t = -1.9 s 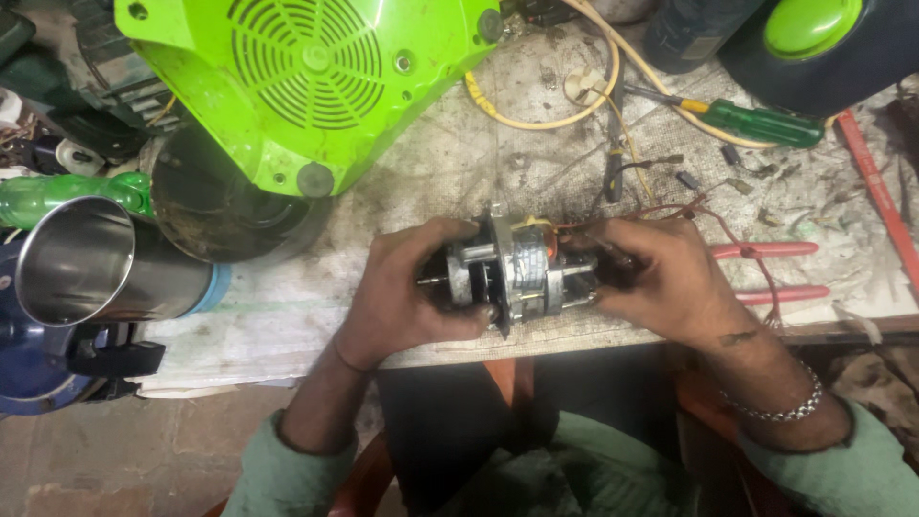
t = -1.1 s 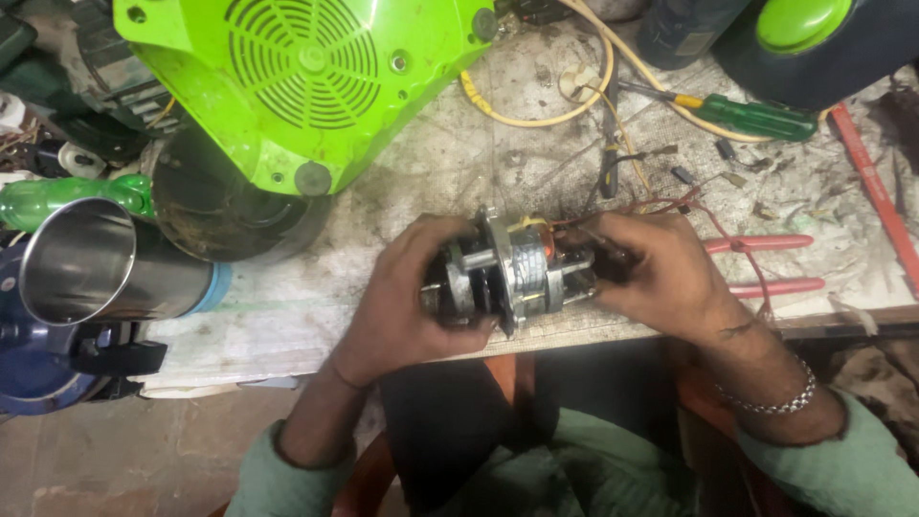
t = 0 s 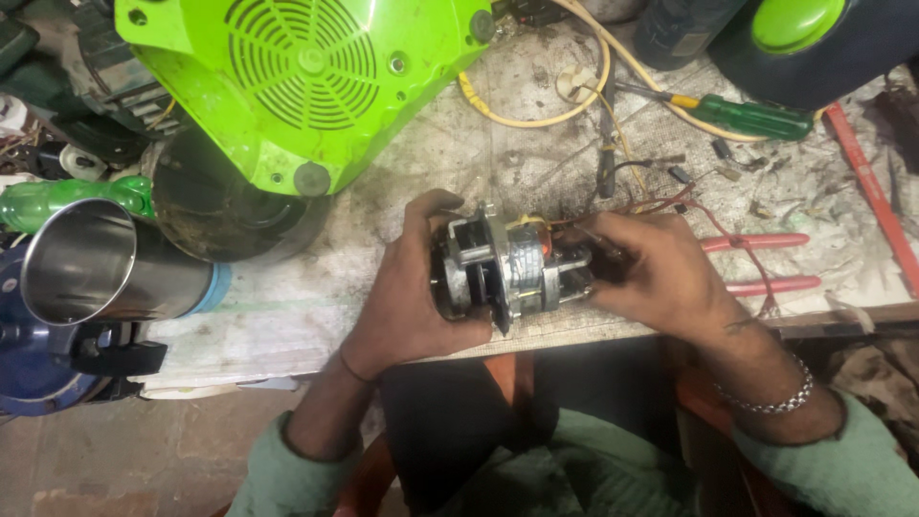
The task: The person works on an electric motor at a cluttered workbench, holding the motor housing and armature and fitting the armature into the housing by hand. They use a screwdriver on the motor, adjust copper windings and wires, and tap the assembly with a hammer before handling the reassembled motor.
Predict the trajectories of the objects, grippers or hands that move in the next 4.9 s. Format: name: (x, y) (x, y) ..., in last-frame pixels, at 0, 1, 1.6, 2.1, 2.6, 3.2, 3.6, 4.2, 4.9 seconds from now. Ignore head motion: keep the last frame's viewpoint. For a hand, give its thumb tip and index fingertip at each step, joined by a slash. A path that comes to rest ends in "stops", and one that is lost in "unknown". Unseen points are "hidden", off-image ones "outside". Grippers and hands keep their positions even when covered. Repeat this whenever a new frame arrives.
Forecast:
electric motor with wires: (510, 269) (493, 251) (476, 239) (468, 239) (469, 237) (470, 236) (468, 235) (469, 237) (484, 234)
small amber tester screwdriver: hidden hidden hidden (645, 248) (651, 235) (653, 230) (629, 223) (620, 222) (622, 269)
left hand: (487, 323)/(457, 197) (459, 310)/(435, 198) (451, 298)/(433, 188) (440, 300)/(427, 193) (444, 294)/(426, 195) (445, 293)/(425, 193) (448, 295)/(427, 201) (440, 289)/(433, 198) (441, 285)/(434, 194)
right hand: (567, 283)/(565, 242) (573, 275)/(577, 221) (580, 247)/(574, 217) (650, 278)/(653, 247) (649, 256)/(656, 236) (667, 251)/(660, 227) (670, 241)/(659, 221) (655, 235)/(652, 213) (593, 270)/(594, 214)

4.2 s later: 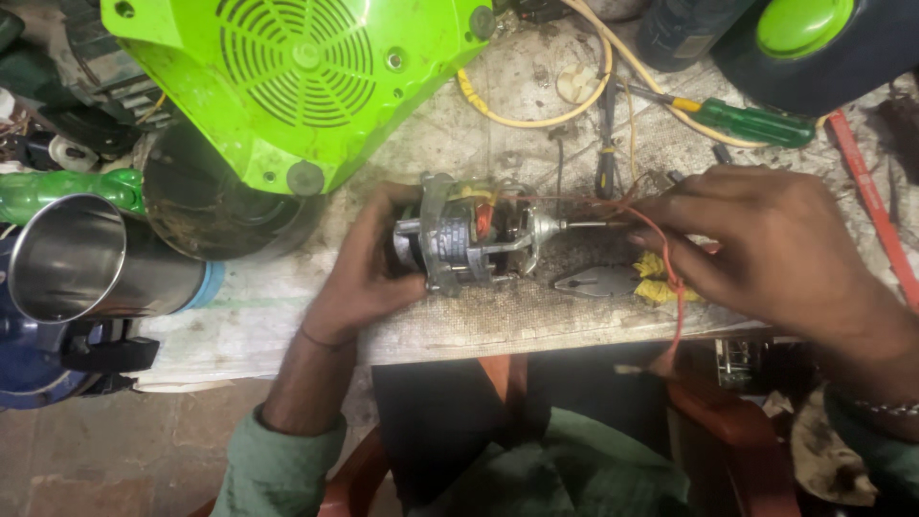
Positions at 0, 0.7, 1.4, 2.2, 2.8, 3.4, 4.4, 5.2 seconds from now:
electric motor with wires: (465, 236) (481, 233) (496, 235) (498, 233) (491, 229) (487, 230) (469, 235) (473, 234)
small amber tester screwdriver: (617, 224) (618, 271) (591, 270) (614, 238) (630, 214) (627, 209) (635, 229) (629, 227)
left hand: (435, 288)/(430, 195) (436, 282)/(431, 191) (460, 287)/(458, 193) (465, 276)/(463, 199) (455, 282)/(446, 192) (450, 279)/(442, 192) (445, 289)/(429, 189) (442, 288)/(431, 189)
right hand: (652, 238)/(650, 216) (589, 271)/(591, 216) (575, 257)/(566, 210) (567, 252)/(567, 207) (592, 232)/(591, 200) (603, 224)/(598, 209) (666, 269)/(666, 233) (653, 251)/(649, 227)

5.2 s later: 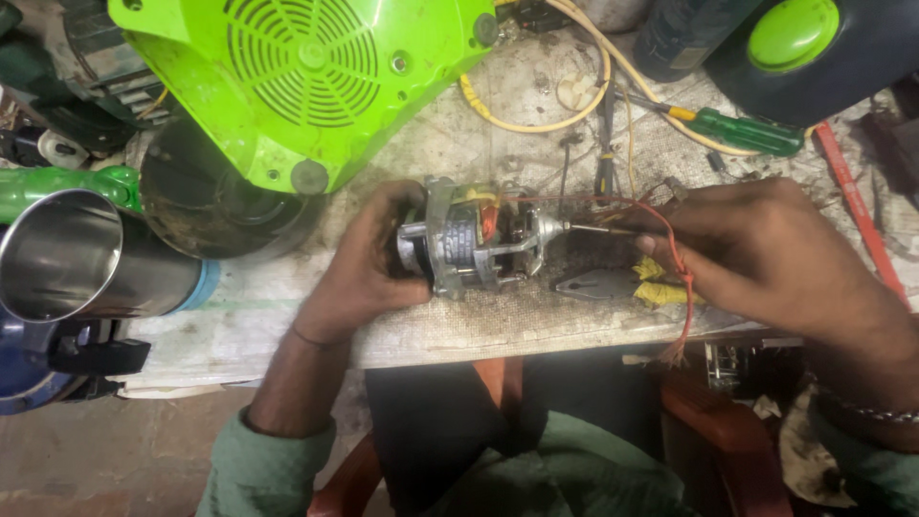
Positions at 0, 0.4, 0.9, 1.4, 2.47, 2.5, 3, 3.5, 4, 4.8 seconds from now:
small amber tester screwdriver: (625, 233) (609, 227) (620, 230) (623, 224) (618, 227) (617, 227) (605, 223) (598, 226) (559, 276) (562, 270)
right hand: (648, 256)/(643, 233) (648, 253)/(641, 223) (650, 252)/(633, 215) (642, 244)/(637, 223) (635, 252)/(630, 224) (634, 251)/(628, 223) (646, 247)/(642, 213) (641, 252)/(622, 206) (556, 262)/(547, 202) (557, 263)/(545, 205)

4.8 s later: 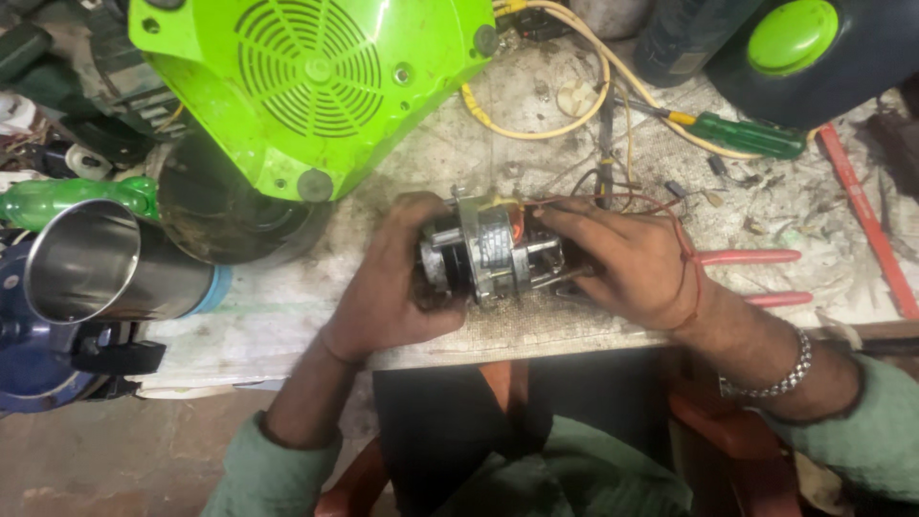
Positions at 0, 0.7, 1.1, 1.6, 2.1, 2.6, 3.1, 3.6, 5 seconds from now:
small amber tester screwdriver: (566, 274) (570, 263) (567, 265) (567, 263) (560, 263) (564, 260) (597, 233) (592, 225) (718, 183)
left hand: (456, 302)/(444, 211) (443, 283)/(411, 191) (450, 271)/(411, 176) (452, 287)/(405, 178) (451, 296)/(401, 178) (460, 300)/(400, 175) (445, 299)/(420, 183) (444, 301)/(429, 186) (476, 312)/(464, 185)
right hand: (562, 267)/(548, 209) (565, 270)/(541, 218) (568, 272)/(544, 219) (566, 265)/(549, 220) (568, 262)/(546, 218) (571, 263)/(548, 218) (580, 241)/(577, 215) (572, 231)/(575, 219) (715, 189)/(720, 133)

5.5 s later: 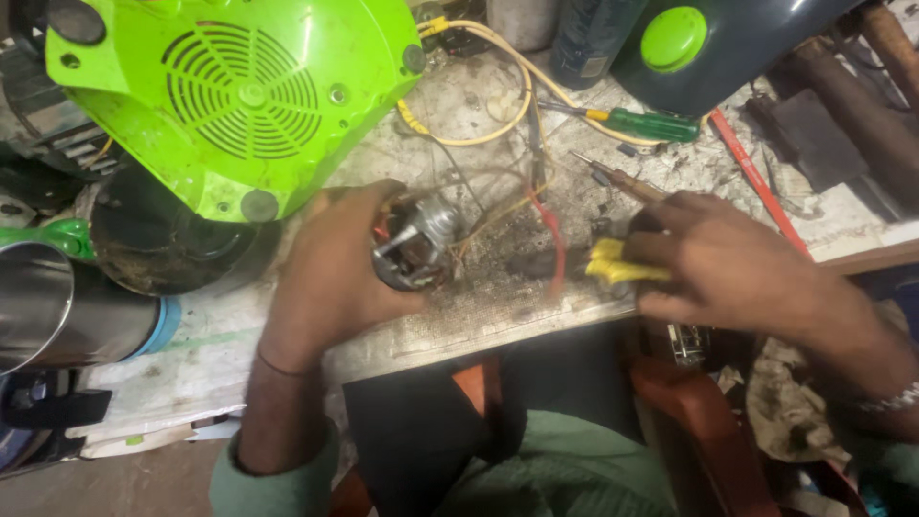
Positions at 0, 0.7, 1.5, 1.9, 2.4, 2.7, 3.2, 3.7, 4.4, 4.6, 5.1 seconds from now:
electric motor with wires: (411, 240) (391, 237) (399, 237) (397, 236) (400, 236) (396, 236) (396, 230) (399, 229) (393, 252) (389, 261) (398, 279)
red-handled pliers with yellow tape: (615, 261) (613, 208) (608, 203) (630, 211) (607, 210) (616, 208) (618, 206) (637, 213) (521, 240) (525, 242) (539, 256)
left hand: (422, 299)/(396, 195) (418, 298)/(377, 187) (432, 294)/(379, 192) (433, 292)/(377, 189) (434, 288)/(380, 191) (433, 293)/(380, 187) (429, 287)/(378, 185) (411, 290)/(377, 188) (424, 301)/(377, 194) (434, 313)/(369, 191) (447, 330)/(384, 204)
right hand: (650, 301)/(630, 257) (634, 257)/(624, 199) (600, 264)/(592, 234) (540, 284)/(535, 267) (608, 203)/(612, 192) (627, 251)/(644, 204) (624, 244)/(656, 210) (680, 264)/(679, 227) (540, 287)/(528, 246) (546, 285)/(533, 246) (572, 279)/(540, 255)

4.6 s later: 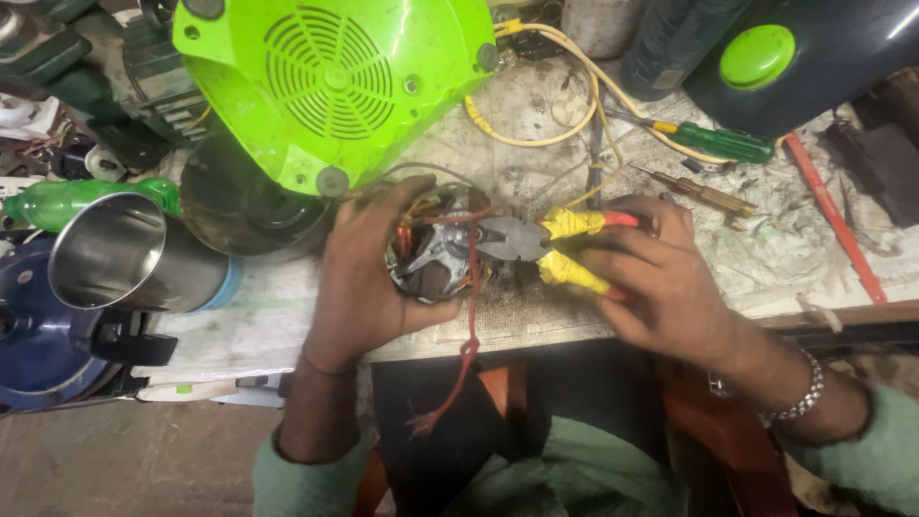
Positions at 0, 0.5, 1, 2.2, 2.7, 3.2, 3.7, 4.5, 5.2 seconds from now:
electric motor with wires: (435, 250) (443, 268) (453, 275) (462, 263) (463, 259) (462, 249) (421, 206) (546, 254) (543, 267)
red-handled pliers with yellow tape: (572, 247) (583, 263) (600, 258) (602, 249) (596, 255) (599, 249) (704, 219) (685, 199) (685, 199)
left hand: (471, 307)/(425, 180) (485, 324)/(439, 194) (487, 320)/(455, 202) (498, 308)/(455, 203) (498, 310)/(452, 203) (493, 304)/(449, 197) (464, 258)/(410, 177) (540, 304)/(528, 231) (536, 314)/(517, 245)
right hand: (585, 294)/(578, 253) (612, 291)/(582, 264) (620, 259)/(639, 186) (625, 266)/(640, 185) (619, 275)/(625, 206) (629, 284)/(613, 251) (715, 282)/(739, 258) (606, 284)/(641, 200) (585, 315)/(647, 202)

